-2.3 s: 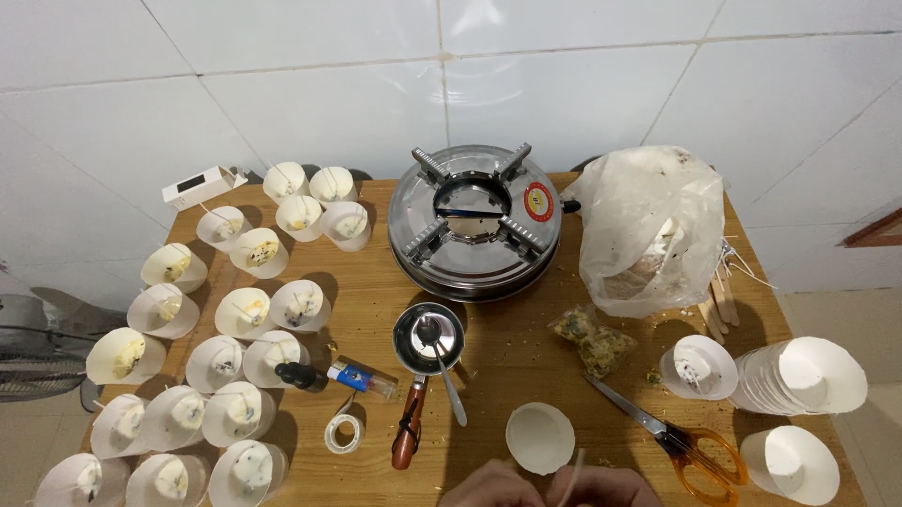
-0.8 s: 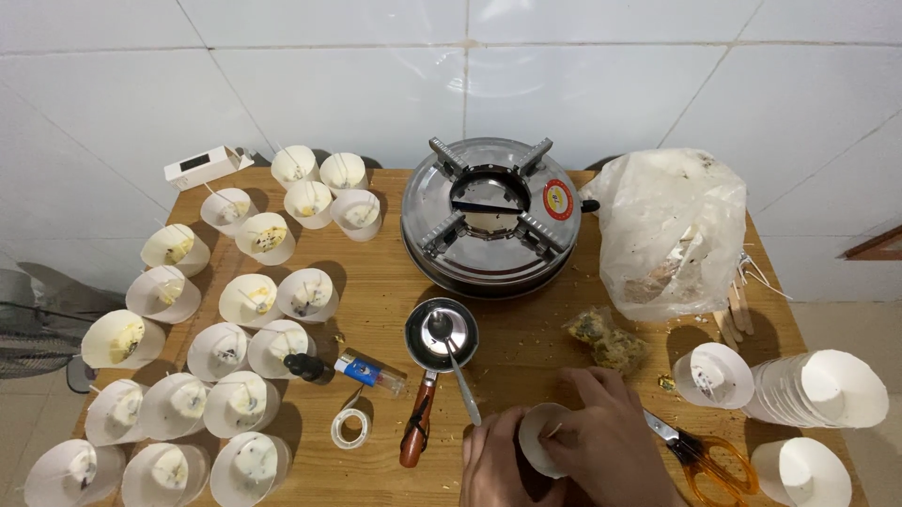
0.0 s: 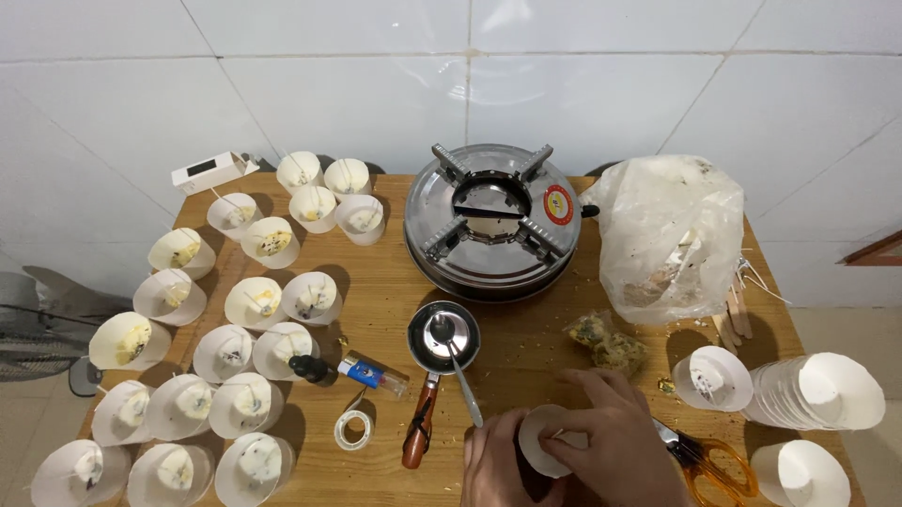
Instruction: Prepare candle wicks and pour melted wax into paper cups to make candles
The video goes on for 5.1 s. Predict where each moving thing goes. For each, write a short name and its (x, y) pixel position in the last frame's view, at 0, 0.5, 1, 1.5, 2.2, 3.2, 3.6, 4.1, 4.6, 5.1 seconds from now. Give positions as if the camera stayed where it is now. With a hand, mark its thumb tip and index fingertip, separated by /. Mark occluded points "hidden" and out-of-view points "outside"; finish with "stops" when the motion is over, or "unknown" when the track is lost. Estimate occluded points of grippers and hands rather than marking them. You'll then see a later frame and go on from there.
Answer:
white paper cup: (550, 441) (549, 439) (547, 441) (550, 439) (549, 439) (553, 435) (553, 435) (535, 434) (512, 389) (517, 393)
candle wick with metal base: (554, 434) (553, 430) (553, 436) (555, 433) (553, 430) (514, 394) stops
small steel saucepan with wooden handle: (443, 341) (443, 341) (443, 341) (443, 341) (443, 341) (443, 341) (444, 340) (445, 331) (426, 325) (475, 337)
metal spoon: (458, 369) (458, 369) (458, 369) (458, 369) (458, 369) (458, 369) (458, 369) (458, 369) (458, 369) (502, 363)
left hand: (563, 465)/(524, 408) (566, 470)/(527, 409) (564, 464)/(525, 410) (563, 463)/(525, 410) (568, 469)/(528, 409) (504, 482)/(483, 462) (446, 428)/(415, 408) (437, 401)/(447, 403) (401, 412)/(431, 421) (463, 432)/(480, 412)
right hand: (546, 438)/(542, 433) (550, 444)/(548, 437) (546, 439)/(542, 432) (545, 439)/(544, 429) (546, 442)/(553, 438) (581, 443)/(583, 408) (540, 482)/(578, 371) (529, 472)/(553, 391) (523, 436)/(547, 367) (510, 409)/(514, 370)

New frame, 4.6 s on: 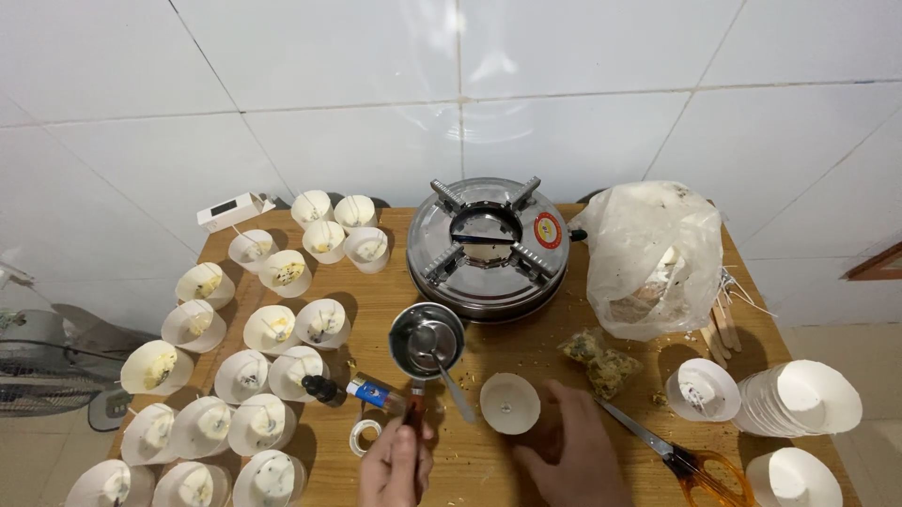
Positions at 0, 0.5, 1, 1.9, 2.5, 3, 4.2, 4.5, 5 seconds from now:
small steel saucepan with wooden handle: (426, 344) (471, 354) (477, 362) (476, 372) (478, 372) (480, 375) (510, 371) (513, 368) (509, 374)
metal spoon: (444, 373) (491, 374) (512, 355) (522, 372) (529, 371) (535, 376) (591, 383) stops
left hand: (405, 427)/(434, 437) (464, 447)/(481, 428) (472, 456)/(473, 425) (467, 464)/(459, 432) (468, 464)/(458, 432) (468, 467)/(460, 435) (490, 462)/(485, 431) (490, 462)/(486, 430) (486, 462)/(478, 434)
right hand: (521, 450)/(542, 383) (504, 420)/(508, 384) (560, 375)/(541, 356) (564, 395)/(546, 378) (572, 396)/(551, 382) (575, 402)/(557, 387) (626, 408)/(600, 397) (630, 409)/(602, 393) (639, 416)/(602, 403)

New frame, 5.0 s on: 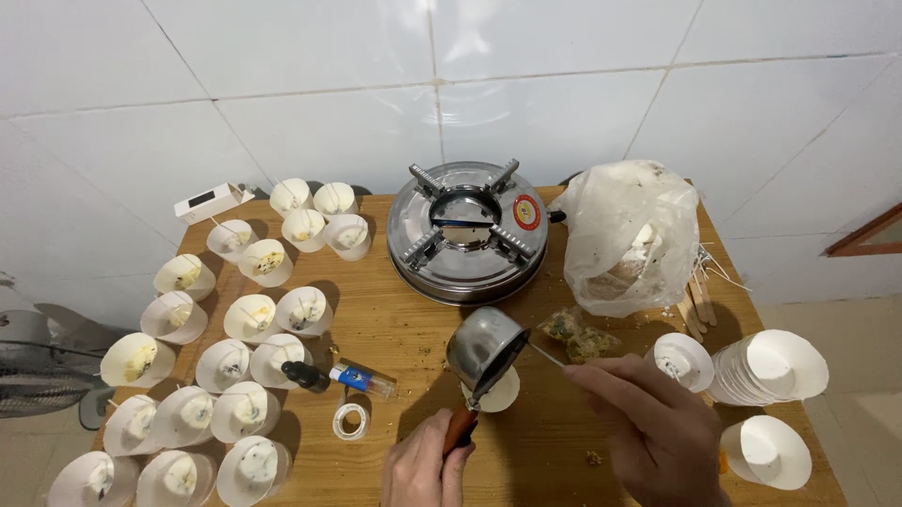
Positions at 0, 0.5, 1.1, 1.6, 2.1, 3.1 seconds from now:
small steel saucepan with wooden handle: (485, 352) (473, 358) (472, 357) (468, 356) (467, 356) (459, 351)
metal spoon: (544, 353) (529, 361) (529, 369) (522, 380) (528, 377) (559, 369)
left hand: (466, 439)/(457, 412) (453, 449)/(443, 418) (449, 448)/(438, 415) (444, 447)/(434, 413) stops
right hand: (608, 387)/(572, 374) (584, 391)/(555, 379) (581, 400)/(550, 389) (580, 410)/(552, 402) (580, 407)/(555, 400) (596, 409)/(582, 407)

